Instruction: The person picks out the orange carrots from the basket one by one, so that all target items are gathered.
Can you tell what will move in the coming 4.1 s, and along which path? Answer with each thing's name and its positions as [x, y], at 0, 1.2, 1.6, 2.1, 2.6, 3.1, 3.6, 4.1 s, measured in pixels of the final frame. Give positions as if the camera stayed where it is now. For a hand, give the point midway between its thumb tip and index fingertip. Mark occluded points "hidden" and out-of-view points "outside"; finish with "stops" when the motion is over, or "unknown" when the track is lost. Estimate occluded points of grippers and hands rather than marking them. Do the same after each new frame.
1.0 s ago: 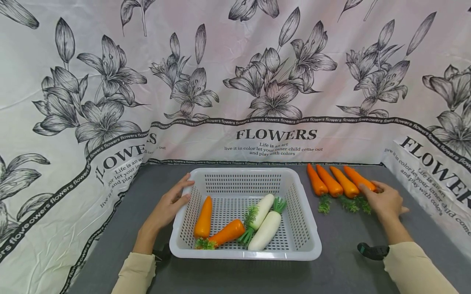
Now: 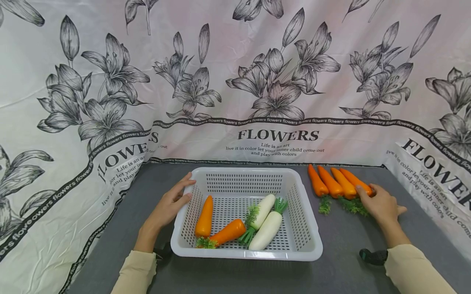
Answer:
right hand: [366, 184] [336, 148] [296, 146] [254, 170] [230, 199] [234, 224] [235, 227] [241, 218]

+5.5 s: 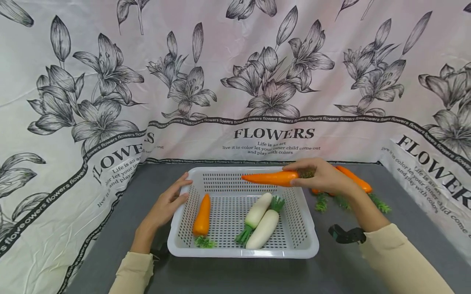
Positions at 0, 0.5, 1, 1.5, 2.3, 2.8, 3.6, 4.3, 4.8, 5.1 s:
orange carrot with green leaves: [272, 178] [317, 169] [354, 167] [373, 177] [370, 181] stops
right hand: [290, 177] [333, 171] [366, 173] [383, 181] [381, 188] [384, 184] [327, 149] [265, 154] [237, 179] [227, 194]

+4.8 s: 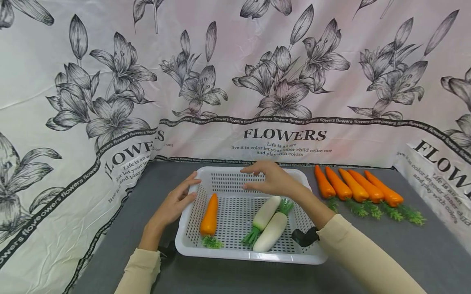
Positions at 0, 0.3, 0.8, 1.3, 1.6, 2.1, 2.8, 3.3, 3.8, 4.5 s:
orange carrot with green leaves: [210, 216] [210, 216] [210, 216] [210, 216] [210, 216] [222, 218] [237, 218] [230, 217] [220, 219] [220, 220]
right hand: [246, 180] [236, 195] [224, 215] [216, 220] [210, 226] [219, 232] [240, 213] [234, 210] [225, 214] [221, 217]

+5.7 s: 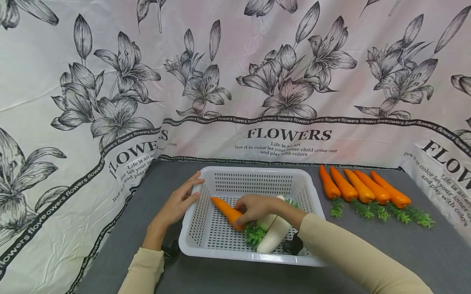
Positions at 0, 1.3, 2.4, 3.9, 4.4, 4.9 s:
orange carrot with green leaves: [230, 214] [243, 193] [379, 172] hidden hidden hidden
right hand: [239, 220] [251, 193] [385, 174] unknown

